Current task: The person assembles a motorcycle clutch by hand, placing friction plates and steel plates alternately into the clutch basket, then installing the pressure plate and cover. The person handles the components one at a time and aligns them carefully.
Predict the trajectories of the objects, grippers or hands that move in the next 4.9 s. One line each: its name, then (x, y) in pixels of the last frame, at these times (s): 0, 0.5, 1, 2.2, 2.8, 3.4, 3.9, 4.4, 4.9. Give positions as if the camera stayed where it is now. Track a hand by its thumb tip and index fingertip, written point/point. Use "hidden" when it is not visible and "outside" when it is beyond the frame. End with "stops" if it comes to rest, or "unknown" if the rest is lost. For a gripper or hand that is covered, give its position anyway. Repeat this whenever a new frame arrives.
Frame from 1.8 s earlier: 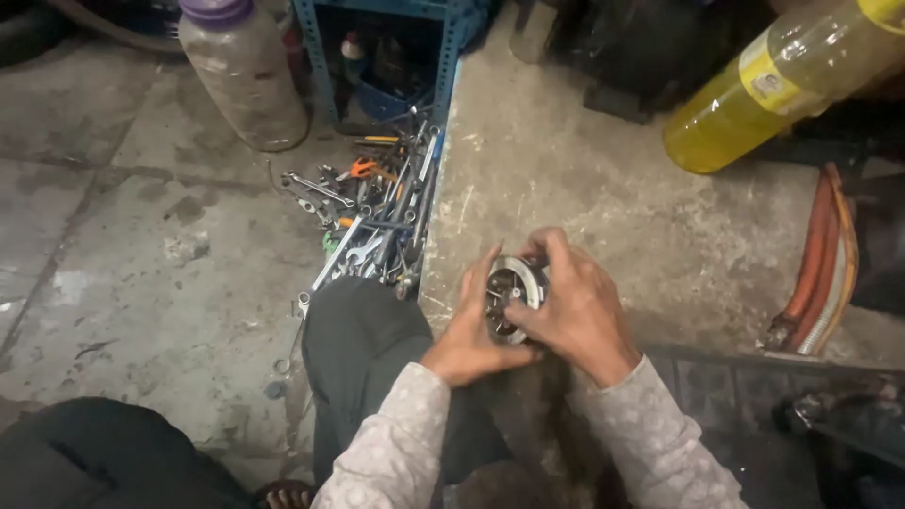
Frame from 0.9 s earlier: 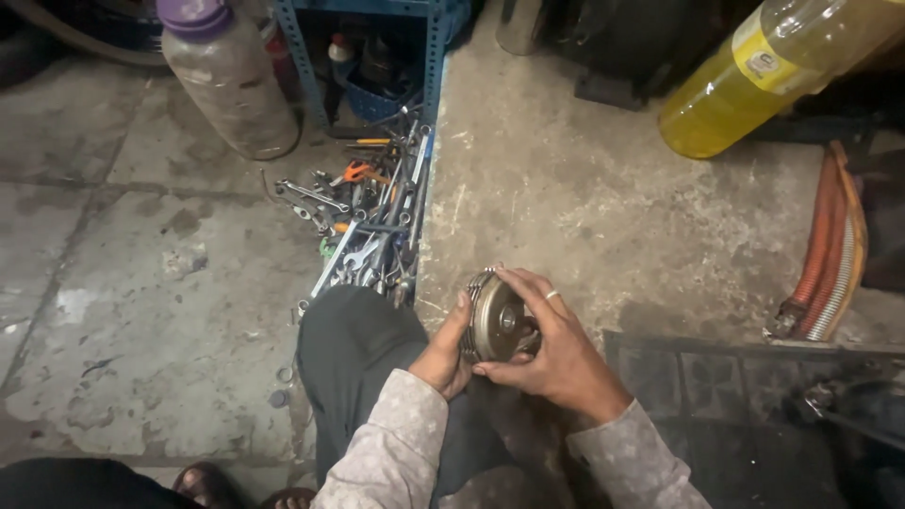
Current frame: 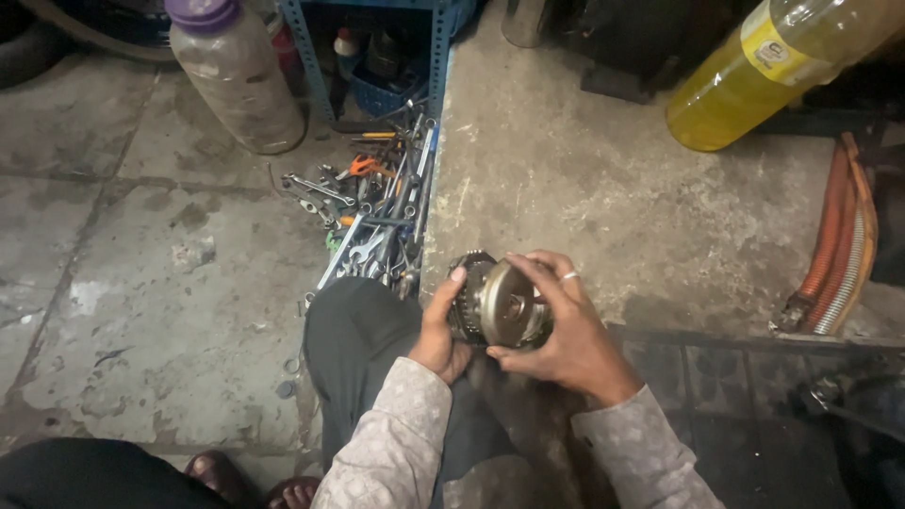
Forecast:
splined silver clutch hub: (471, 297) (460, 292) (497, 305) (523, 307) (529, 304) (523, 314) (523, 323) (516, 325) (488, 297)
round pressure plate with four posts: (512, 304) (596, 296) (614, 293) stops
left hand: (456, 272)/(489, 269) (431, 267)/(473, 268) (532, 355)/(493, 258) (548, 373)/(541, 266) (550, 369)/(535, 266) (535, 380)/(541, 283) (518, 370)/(525, 276) (514, 372)/(518, 276) (483, 328)/(466, 255)
right hand: (497, 360)/(510, 257) (573, 320)/(610, 274) (544, 286)/(500, 273) (548, 311)/(518, 303) (541, 366)/(542, 324) (533, 343)/(536, 279) (544, 332)/(529, 281) (540, 335)/(527, 282) (554, 297)/(574, 247)

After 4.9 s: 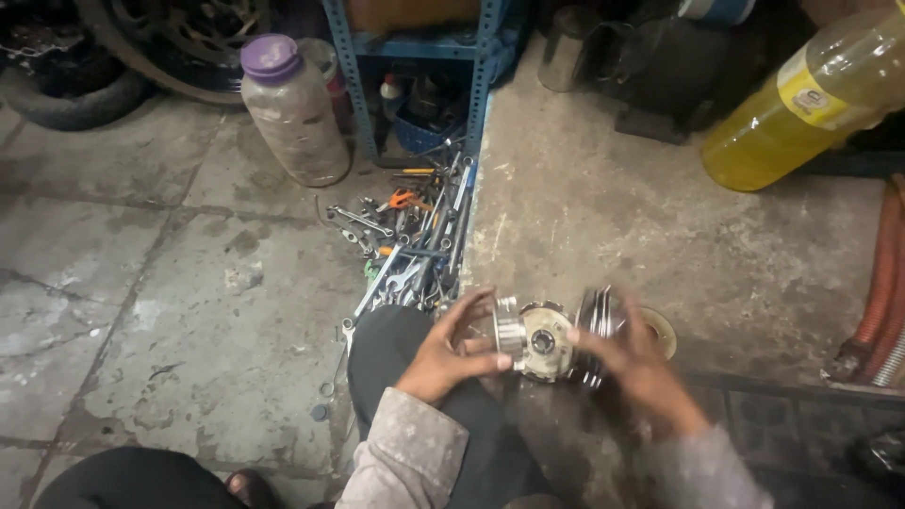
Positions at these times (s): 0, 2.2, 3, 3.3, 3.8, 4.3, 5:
splined silver clutch hub: (509, 334) (421, 302) (546, 358) (540, 338) (557, 385) (593, 430) (557, 439)
round pressure plate with four posts: (653, 335) (653, 335) (653, 335) (653, 335) (653, 335) (653, 335) (577, 373)
left hand: (503, 365)/(489, 291) (394, 277)/(432, 262) (499, 309)/(477, 254) (469, 280)/(456, 265) (556, 334)/(552, 326) (451, 294)/(459, 292) (459, 303)/(507, 301)
right hand: (575, 337)/(597, 287) (456, 504)/(449, 466) (603, 349)/(563, 333) (605, 357)/(576, 319) (527, 418)/(568, 333) (588, 429)/(623, 371) (634, 335)/(586, 336)

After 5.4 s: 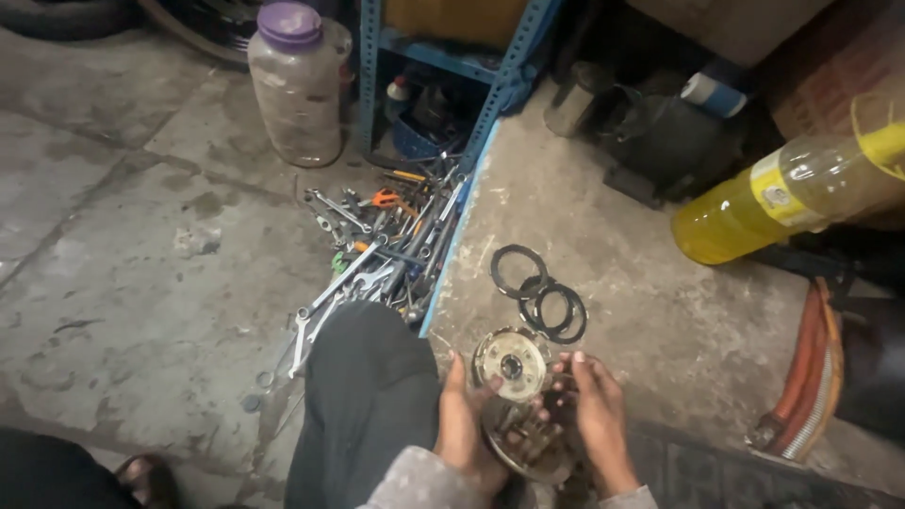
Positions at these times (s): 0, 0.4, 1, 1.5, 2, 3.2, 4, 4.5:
round pressure plate with four posts: (529, 436) (503, 392) (484, 360) (467, 356) (468, 358) (461, 357) (465, 361) (478, 363)
dark friction plate ring: (518, 271) (518, 271) (518, 271) (518, 271) (527, 277) (549, 283) (468, 359) (480, 362)
left hand: (456, 357)/(517, 376) (447, 363)/(516, 338) (439, 341)/(499, 322) (423, 340)/(470, 319) (418, 337)/(466, 315) (412, 339)/(456, 314) (416, 327)/(471, 315) (440, 325)/(487, 322)
right hand: (581, 359)/(563, 362) (541, 316)/(548, 311) (523, 305)/(525, 297) (590, 291)/(592, 283) (521, 305)/(527, 287) (587, 282)/(588, 272) (515, 336)/(508, 322) (471, 415)/(494, 303)

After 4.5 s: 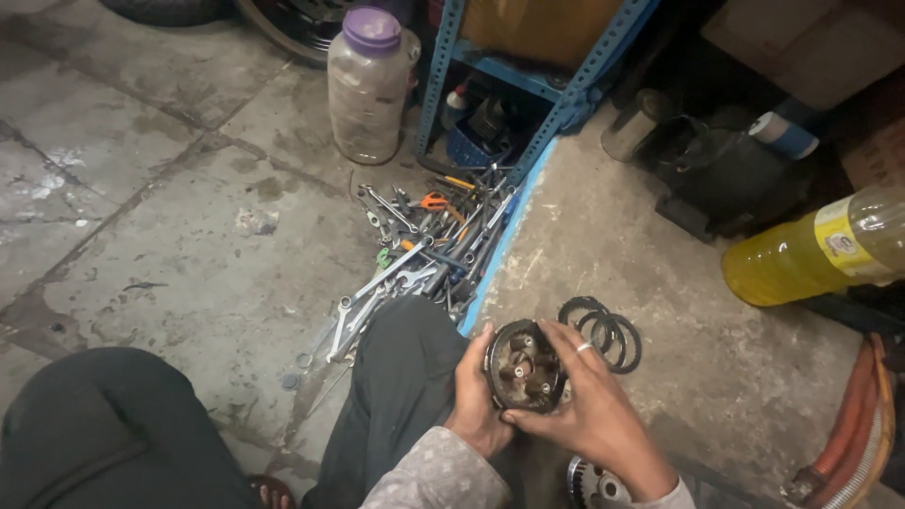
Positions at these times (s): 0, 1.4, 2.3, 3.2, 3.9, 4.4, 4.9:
dark friction plate ring: (600, 339) (600, 339) (619, 320) (531, 365) (528, 360) (525, 362) hidden
thin steel plate ring: (615, 344) (615, 344) (615, 344) (615, 344) (648, 352) (628, 341) (537, 354)
left hand: (487, 326)/(534, 331) (474, 331)/(526, 319) (465, 328)/(509, 314) (473, 322)/(528, 316) (453, 320)/(526, 320) (453, 322)/(527, 322) (468, 323)/(537, 322)
right hand: (511, 418)/(544, 313) (604, 367)/(610, 361) (618, 329)/(613, 329) (509, 415)/(535, 354) (623, 356)/(637, 340) (628, 353)/(628, 341) (507, 413)/(506, 378)

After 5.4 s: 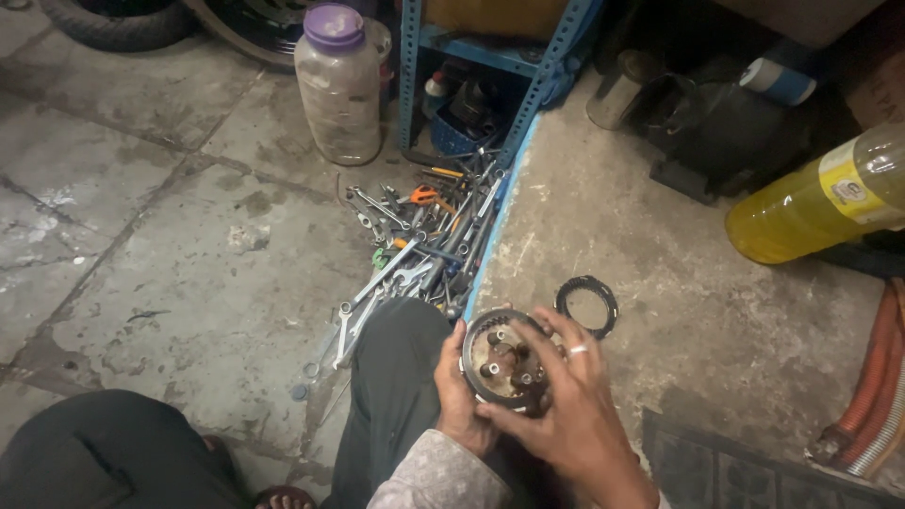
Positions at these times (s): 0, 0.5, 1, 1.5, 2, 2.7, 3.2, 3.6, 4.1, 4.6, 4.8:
dark friction plate ring: (585, 307) (585, 307) (585, 307) (594, 309) (594, 307) (506, 351) (500, 351) (490, 352) (493, 354) (495, 355) hidden
thin steel plate ring: hidden hidden hidden hidden hidden (589, 322) (589, 322) (589, 322) (586, 323) (563, 323) (497, 351)
left hand: (457, 323)/(505, 317) (459, 327)/(505, 323) (453, 328)/(504, 312) (453, 325)/(505, 310) (452, 323)/(503, 308) (452, 322)/(503, 326) (448, 317)/(516, 311) (438, 321)/(499, 310) (443, 321)/(501, 310) (448, 321)/(497, 310) (454, 321)/(494, 314)
right hand: (491, 408)/(516, 331) (483, 411)/(521, 303) (596, 347)/(594, 328) (602, 329)/(607, 321) (613, 333)/(614, 327) (508, 398)/(504, 375) (491, 403)/(491, 375) (591, 306)/(617, 290) (560, 325)/(606, 306) (536, 378)/(559, 276) (495, 403)/(503, 298)

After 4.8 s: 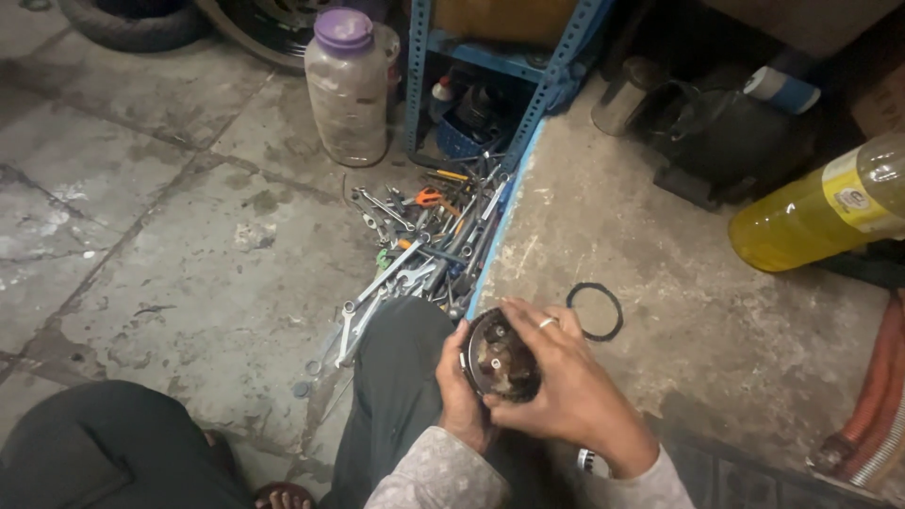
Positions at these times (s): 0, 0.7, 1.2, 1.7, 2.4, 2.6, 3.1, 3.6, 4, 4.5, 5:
splined silver clutch hub: (594, 461) (594, 461) (594, 461) (594, 461) (594, 461) (594, 461) (594, 461) (600, 468) (602, 470) (642, 402) (506, 359)
round pressure plate with four posts: (502, 358) (499, 359) (499, 360) (501, 361) (500, 358) (500, 361) (504, 365) (498, 365) (498, 363) (501, 362) (481, 370)
dark friction plate ring: (594, 311) (594, 311) (594, 311) (607, 312) (504, 356) (504, 359) (508, 363) (508, 362) (506, 362) (498, 367) (472, 376)
right hand: (498, 409)/(508, 303) (485, 400)/(515, 293) (596, 326)/(596, 306) (595, 331)/(601, 325) (498, 415)/(503, 394) (493, 415)/(503, 356) (483, 421)/(537, 309) (505, 419)/(568, 320) (571, 501)/(602, 434) (617, 416)/(657, 365) (499, 383)/(536, 375)

